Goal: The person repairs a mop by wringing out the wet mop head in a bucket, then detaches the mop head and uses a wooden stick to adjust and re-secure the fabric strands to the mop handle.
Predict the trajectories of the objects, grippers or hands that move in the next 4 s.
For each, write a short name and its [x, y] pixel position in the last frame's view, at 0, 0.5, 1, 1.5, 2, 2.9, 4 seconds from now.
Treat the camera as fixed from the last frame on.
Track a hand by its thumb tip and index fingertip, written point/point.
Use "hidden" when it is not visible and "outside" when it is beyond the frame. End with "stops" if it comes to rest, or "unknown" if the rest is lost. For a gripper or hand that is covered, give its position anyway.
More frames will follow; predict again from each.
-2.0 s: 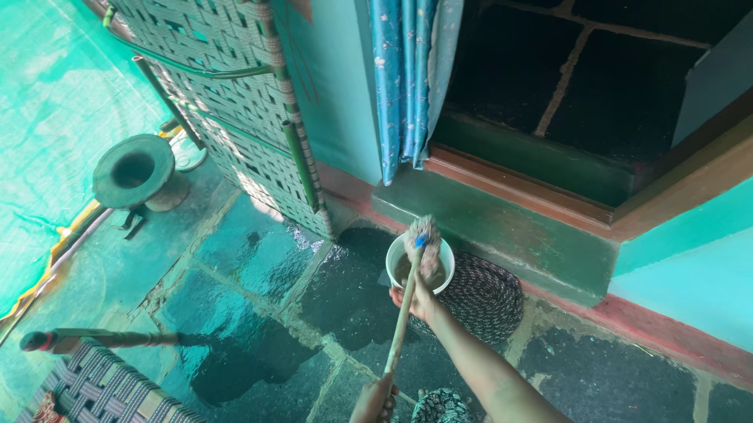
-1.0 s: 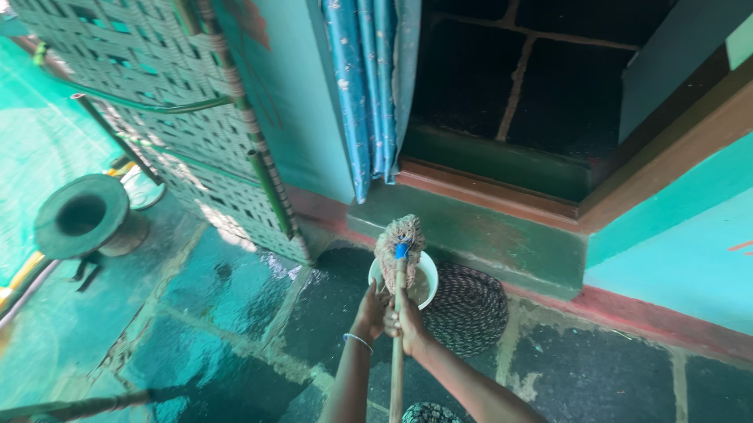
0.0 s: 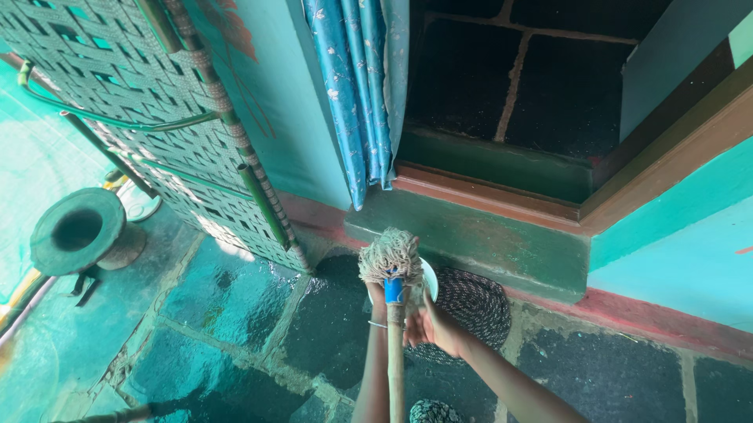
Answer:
string mop with wooden handle: [394, 300] [408, 319] [439, 315] [444, 310] [399, 303] [414, 308] [423, 259]
left hand: [369, 256]/[398, 240] [382, 293]/[402, 271] [420, 277]/[430, 277] [428, 272]/[437, 270] [371, 256]/[387, 241] [387, 265]/[399, 256] [410, 221]/[400, 215]
right hand: [429, 288]/[408, 323] [426, 224]/[402, 223] [401, 215]/[400, 205] [404, 228]/[388, 201] [421, 219]/[408, 232] [396, 198]/[393, 200] [376, 188]/[375, 163]

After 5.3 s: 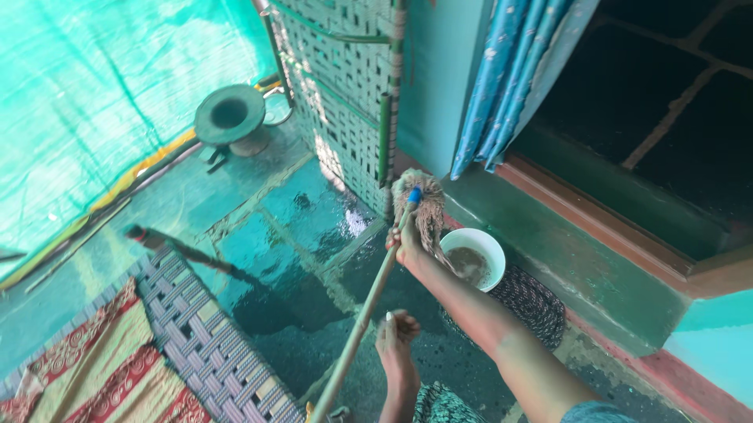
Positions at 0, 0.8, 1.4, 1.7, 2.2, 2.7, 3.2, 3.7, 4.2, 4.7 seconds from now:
string mop with wooden handle: [407, 215] [413, 225] [383, 284] [365, 297] [278, 303] [353, 272] [387, 240] [325, 281] [250, 259] [286, 247]
left hand: [389, 315]/[404, 313] [306, 366]/[291, 373] [318, 269]/[320, 290] [343, 324]/[330, 331] [265, 383]/[252, 395] [277, 350]/[292, 352] [314, 304]/[328, 317] [227, 302]/[242, 319] [62, 363]/[103, 360] [241, 277]/[244, 290]
right hand: [414, 210]/[396, 224] [418, 188]/[408, 207] [368, 316]/[360, 283] [328, 308]/[339, 287] [272, 329]/[285, 327] [333, 304]/[340, 300] [361, 282]/[367, 277] [297, 295]/[306, 292] [244, 283]/[248, 283] [275, 257]/[287, 255]

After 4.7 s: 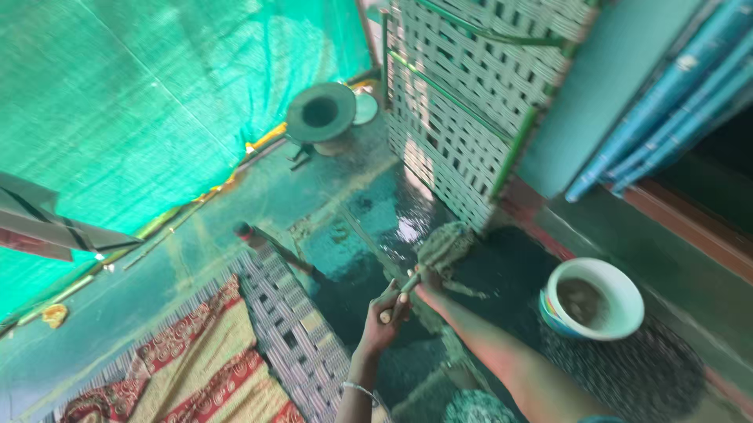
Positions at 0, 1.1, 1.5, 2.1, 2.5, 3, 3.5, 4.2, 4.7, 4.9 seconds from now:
string mop with wooden handle: [428, 261] [359, 172] [315, 219] [317, 303] [334, 335] [358, 230] [414, 196] [355, 289] [378, 327] [423, 294]
left hand: [403, 295]/[404, 309] [351, 223]/[353, 235] [317, 284]/[323, 294] [300, 413]/[318, 419] outside [369, 342]/[371, 349] [393, 274]/[403, 276] [369, 385]/[368, 403] [292, 415]/[309, 411] [358, 396]/[370, 398]
right hand: [402, 268]/[411, 265] [349, 224]/[353, 217] [317, 278]/[312, 260] [309, 345]/[311, 344] [335, 384]/[346, 377] [357, 290]/[362, 283] [399, 248]/[406, 244] [344, 326]/[352, 322] [359, 358]/[360, 355] [397, 336]/[399, 330]

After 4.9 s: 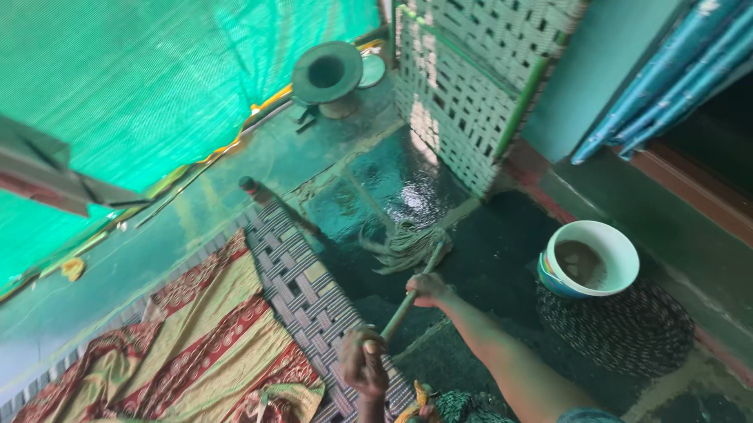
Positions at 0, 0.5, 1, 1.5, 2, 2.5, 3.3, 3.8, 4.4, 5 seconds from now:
string mop with wooden handle: [434, 256] [527, 245] [463, 227] [451, 203] [444, 178] [416, 129] [349, 153] [359, 215] [443, 217] [509, 268]
left hand: [368, 340]/[379, 344] [418, 317]/[435, 329] [392, 309]/[404, 318] [406, 264]/[411, 271] [422, 250]/[415, 263] [416, 174]/[417, 187] [325, 221]/[340, 222] [311, 230]/[323, 240] [382, 249]/[397, 255] [392, 265]/[410, 274]
right hand: [407, 299]/[409, 295] [461, 280]/[476, 278] [409, 256]/[422, 263] [415, 238]/[421, 231] [408, 221]/[415, 216] [399, 177]/[402, 169] [342, 214]/[341, 193] [340, 265]/[355, 262] [403, 251]/[416, 254] [439, 277]/[447, 283]

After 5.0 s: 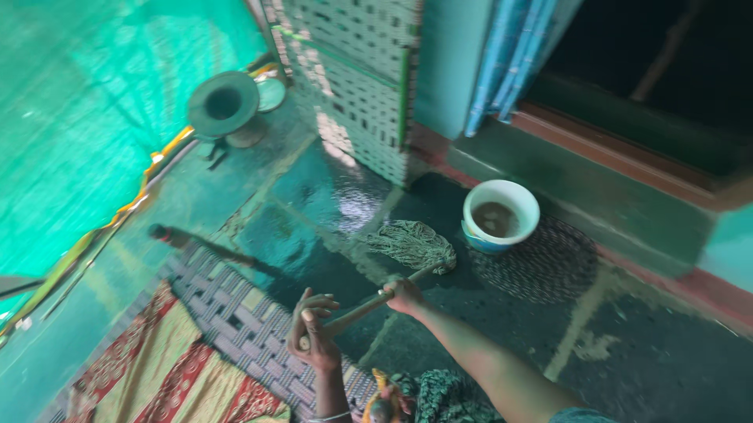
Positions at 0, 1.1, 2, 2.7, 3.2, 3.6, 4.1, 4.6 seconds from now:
string mop with wooden handle: [428, 270] [598, 374] outside outside [697, 338] [627, 355] [569, 422] [715, 383]
left hand: [304, 313]/[328, 313] [491, 382]/[501, 378] [740, 421]/outside outside outside outside outside [714, 397]/[708, 397]
right hand: [377, 291]/[386, 295] [484, 352]/[489, 356] [680, 359]/[686, 361] [653, 314]/[667, 327] [588, 333]/[601, 341] [524, 342]/[536, 352] [472, 402]/[480, 410] [643, 375]/[640, 375]

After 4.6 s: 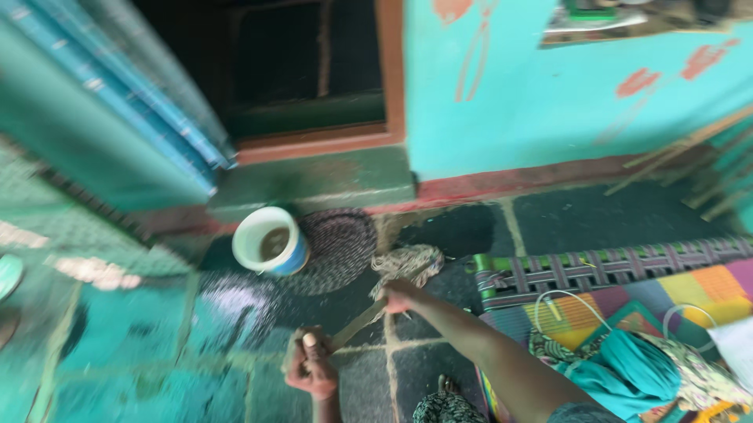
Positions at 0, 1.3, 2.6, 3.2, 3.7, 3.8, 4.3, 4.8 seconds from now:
string mop with wooden handle: [386, 294] [526, 167] [655, 175] [532, 170] [454, 143] [445, 148] [451, 211] [428, 242]
left hand: [304, 335]/[318, 332] [442, 196]/[449, 193] [583, 177]/[578, 182] [450, 103]/[436, 126] [388, 118]/[377, 139] [376, 115]/[367, 138] [359, 155]/[350, 179] [332, 225]/[325, 252]
right hand: [386, 308]/[386, 309] [470, 192]/[482, 193] [594, 195]/[605, 190] [475, 174]/[482, 172] [405, 160]/[410, 161] [396, 166]/[402, 159] [397, 207]/[402, 215] [376, 251]/[385, 251]

